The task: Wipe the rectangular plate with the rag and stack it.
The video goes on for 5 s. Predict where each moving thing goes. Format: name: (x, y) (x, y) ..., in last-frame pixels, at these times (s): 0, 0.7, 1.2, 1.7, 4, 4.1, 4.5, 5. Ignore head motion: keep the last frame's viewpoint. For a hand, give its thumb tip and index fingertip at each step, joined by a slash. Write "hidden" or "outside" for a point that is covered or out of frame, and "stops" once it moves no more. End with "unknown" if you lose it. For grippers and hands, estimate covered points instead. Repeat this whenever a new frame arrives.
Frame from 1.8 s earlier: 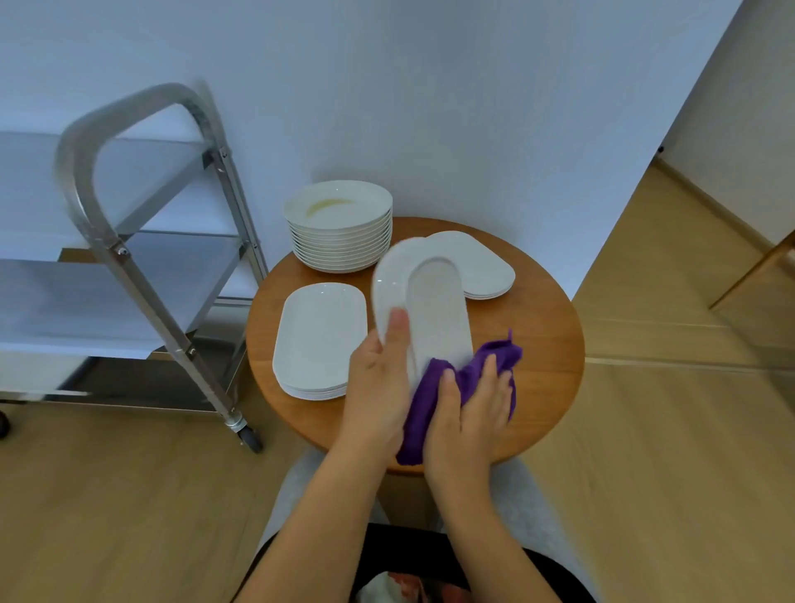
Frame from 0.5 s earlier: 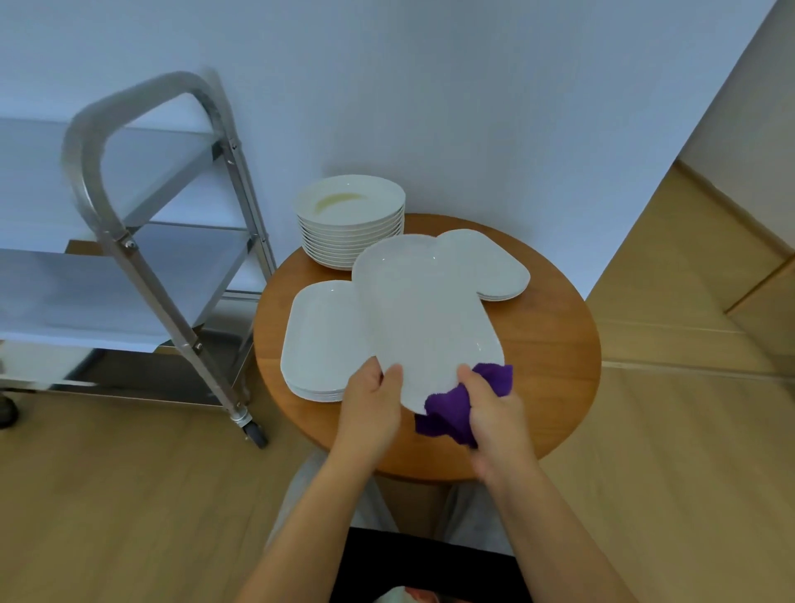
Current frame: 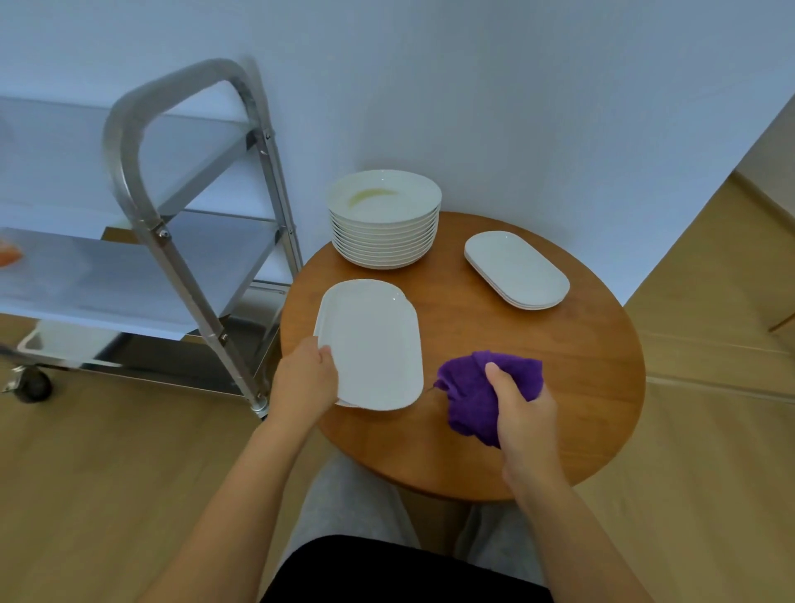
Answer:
purple rag: (482, 392) (457, 383) (528, 355) (557, 346) (396, 357) (402, 371) (448, 387) (496, 403)
white rectangular plate: (369, 344) (362, 335) (352, 331) stops
white rectangular plate: (517, 267) (517, 267) (517, 267) (516, 268) hidden (487, 384) (473, 382) (459, 378)
left hand: (323, 339)/(325, 349) (319, 332)/(304, 351) (472, 319)/(461, 332) (515, 295)/(510, 316) unknown
right hand: (485, 359)/(500, 351) (456, 354)/(469, 344) (517, 346)/(529, 334) (545, 341)/(555, 332) (384, 405)/(384, 365) (389, 418)/(390, 377) (463, 488)/(449, 420) (520, 464)/(526, 451)

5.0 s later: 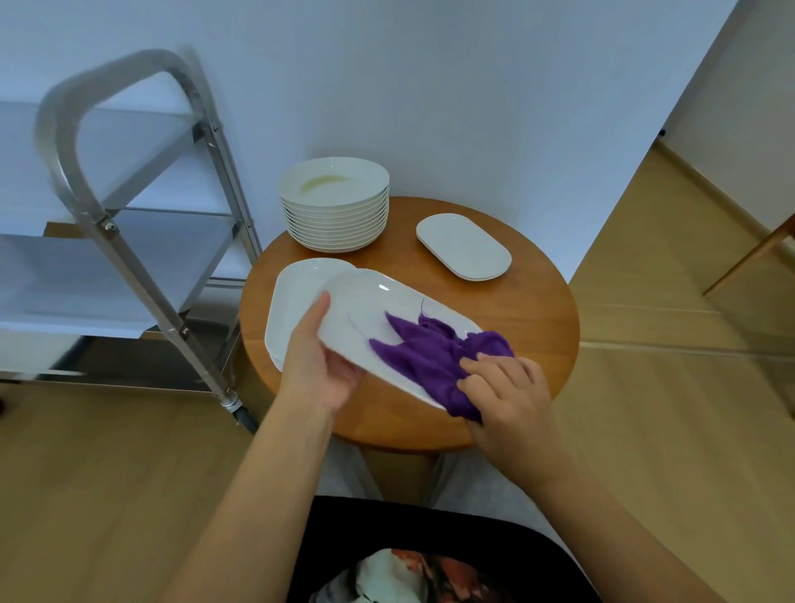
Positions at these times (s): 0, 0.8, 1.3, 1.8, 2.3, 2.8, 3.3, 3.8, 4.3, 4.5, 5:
purple rag: (437, 357) (444, 345) (477, 402) (507, 311) (440, 417) (502, 304) (429, 350) (465, 333) (434, 359) (437, 332) (382, 375)
white rectangular plate: (404, 338) (407, 387) (432, 306) (408, 347) (419, 435) (418, 338) (416, 293) (396, 316) (415, 284) (416, 325) (367, 309)
left hand: (346, 291)/(342, 296) (370, 347)/(379, 336) (403, 329)/(408, 305) (394, 365)/(398, 315) (391, 414)/(423, 400) (359, 347)/(387, 297) (385, 305)/(367, 289) (356, 268)/(373, 270) (379, 257)/(407, 278) (405, 302)/(413, 315) (344, 248)/(360, 282)
right hand: (461, 408)/(464, 394) (476, 381)/(469, 355) (449, 355)/(437, 341) (489, 306)/(492, 286) (421, 420)/(403, 377) (483, 304)/(484, 280) (423, 338)/(435, 319) (454, 319)/(476, 301) (423, 351)/(464, 314) (408, 323)/(443, 296) (350, 437)/(372, 317)

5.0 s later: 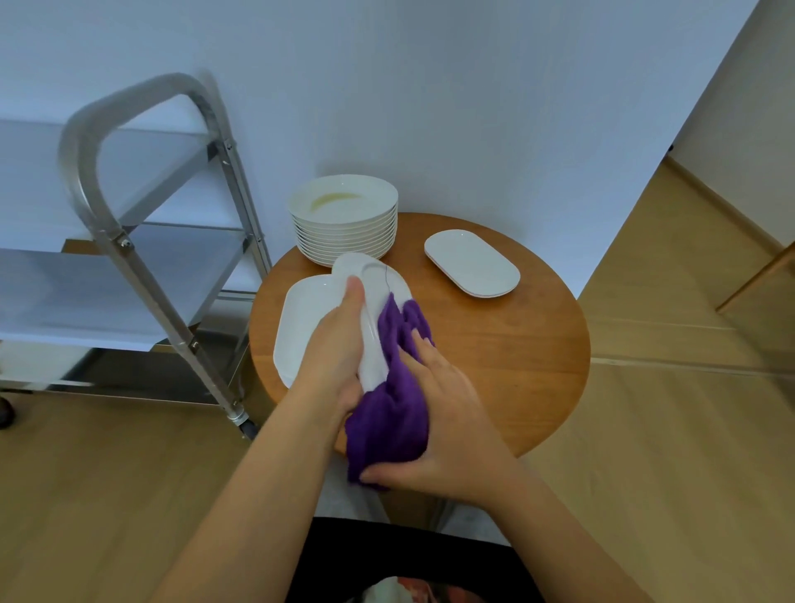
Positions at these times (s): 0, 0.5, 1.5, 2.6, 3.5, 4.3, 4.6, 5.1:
purple rag: (391, 398) (482, 362) (410, 380) (507, 335) (511, 350) (546, 360) (530, 349) (483, 337)
white rectangular plate: (376, 329) (426, 306) (323, 327) (315, 320) stops
white rectangular plate: (472, 262) (472, 262) (472, 262) (477, 252) (467, 276) (464, 355) (435, 371) (429, 360)
left hand: (355, 269)/(370, 303) (380, 318)/(363, 307) (285, 332)/(281, 339) (475, 287)/(472, 308) (443, 317)/(452, 327) (360, 301)/(375, 324) (366, 318)/(365, 327) (346, 332)/(366, 337)
right hand: (358, 462)/(382, 338) (453, 345)/(468, 337) (400, 355)/(410, 353) (520, 308)/(515, 312) (522, 319)/(521, 326) (514, 383)/(503, 359) (489, 349)/(499, 342) (461, 338)/(500, 314)

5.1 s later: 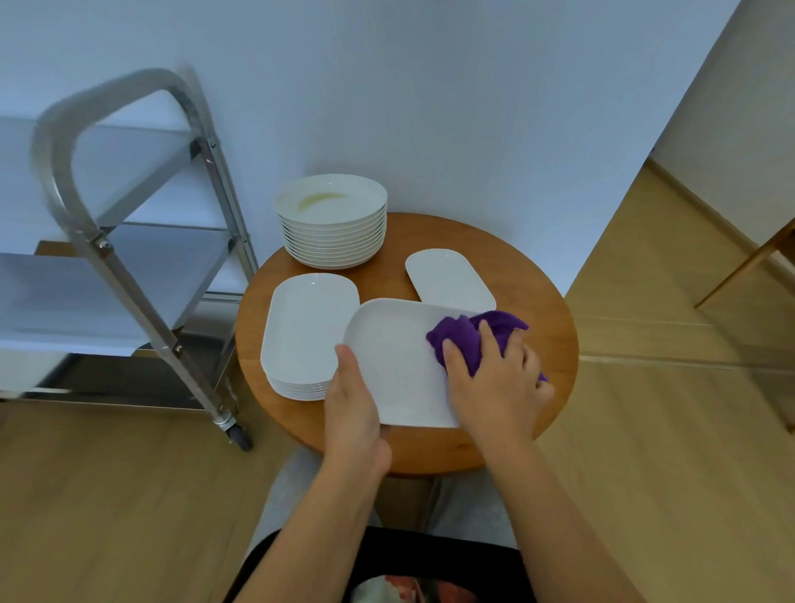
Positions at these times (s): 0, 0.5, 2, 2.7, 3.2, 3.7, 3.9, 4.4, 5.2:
purple rag: (475, 338) (381, 328) (523, 392) (445, 327) (367, 326) (462, 327) (465, 358) (469, 408) (453, 264)
white rectangular plate: (422, 363) (433, 348) (403, 357) (414, 359) (427, 346) (406, 336) (428, 315) (429, 318) (434, 348)
left hand: (337, 335)/(357, 340) (338, 316)/(358, 318) (338, 306)/(352, 296) (370, 295)/(399, 314) (339, 308)/(369, 314) (322, 296)/(349, 292) (362, 279)/(395, 279) (487, 367)/(481, 330) (400, 329)/(417, 317)
right hand: (453, 339)/(491, 315) (357, 355)/(348, 327) (520, 376)/(483, 354) (416, 315)/(441, 296) (344, 363)/(348, 308) (443, 346)/(453, 308) (459, 317)/(450, 319) (454, 342)/(440, 331) (442, 267)/(453, 247)

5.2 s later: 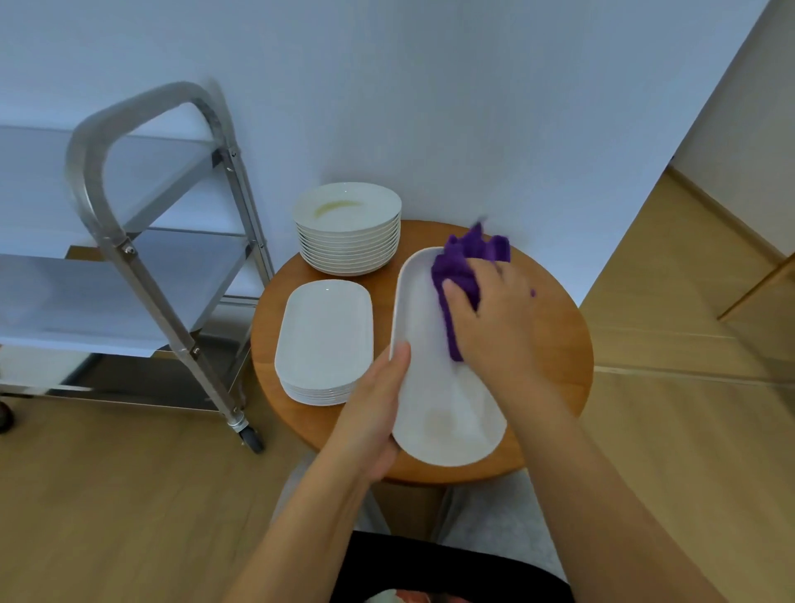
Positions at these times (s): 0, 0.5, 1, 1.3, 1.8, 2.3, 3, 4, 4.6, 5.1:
purple rag: (465, 274) (398, 339) (425, 397) (429, 378) (416, 380) (445, 373) (513, 385) (551, 479) (580, 423) (493, 381)
white rectangular plate: (445, 357) (411, 337) (364, 337) (322, 331) (329, 336) (324, 328) stops
white rectangular plate: (461, 286) (461, 286) (461, 286) (461, 286) (461, 286) (461, 286) (492, 247) (464, 408) (428, 438) (404, 489)
left hand: (411, 337)/(428, 325) (367, 335)/(391, 322) (327, 317)/(335, 313) (287, 308)/(294, 313) (292, 328)/(287, 344) (412, 335)/(406, 328) (445, 317)/(442, 313) (363, 353)/(397, 358) (340, 398)/(372, 386) (363, 404)/(397, 398)
right hand: (454, 276)/(465, 256) (380, 375)/(374, 354) (416, 385)/(407, 386) (423, 358)/(416, 351) (410, 359)/(403, 352) (445, 352)/(437, 351) (525, 355)/(522, 352) (519, 458)/(513, 438) (551, 378)/(585, 377) (466, 393)/(499, 358)

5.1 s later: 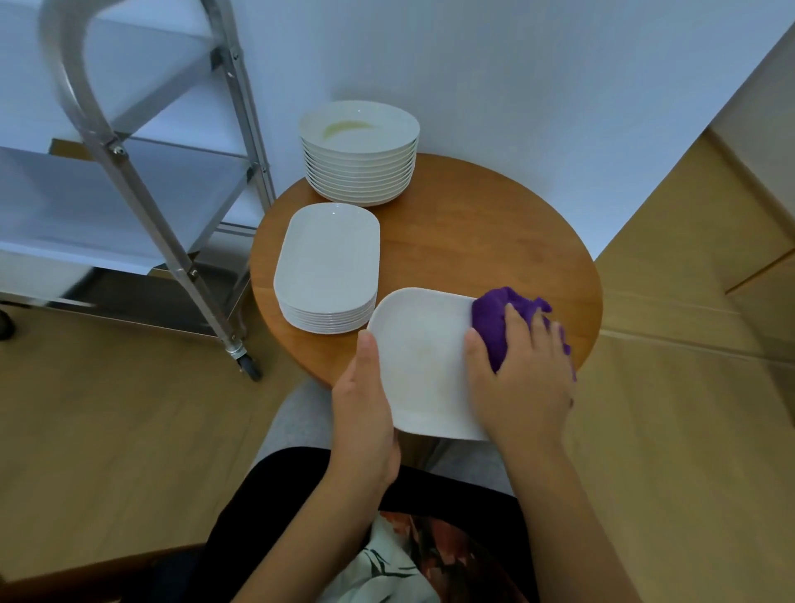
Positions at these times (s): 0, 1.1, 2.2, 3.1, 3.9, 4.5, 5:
purple rag: (503, 321) (435, 341) (509, 317) (516, 328) (553, 343) (556, 326) (459, 280)
white rectangular plate: (447, 364) (420, 342) (428, 353) (450, 332) (452, 319) (455, 302) (445, 337)
left hand: (366, 330)/(402, 328) (323, 316)/(353, 307) (324, 258)/(338, 273) (380, 280)/(392, 293) (358, 296)/(329, 216) (424, 324)/(415, 303) (381, 272)/(428, 281)
right hand: (474, 331)/(512, 299) (442, 401)/(423, 365) (491, 359)/(466, 317) (478, 334)/(481, 305) (530, 353)/(508, 333) (570, 304)/(543, 286) (435, 280)/(436, 266)

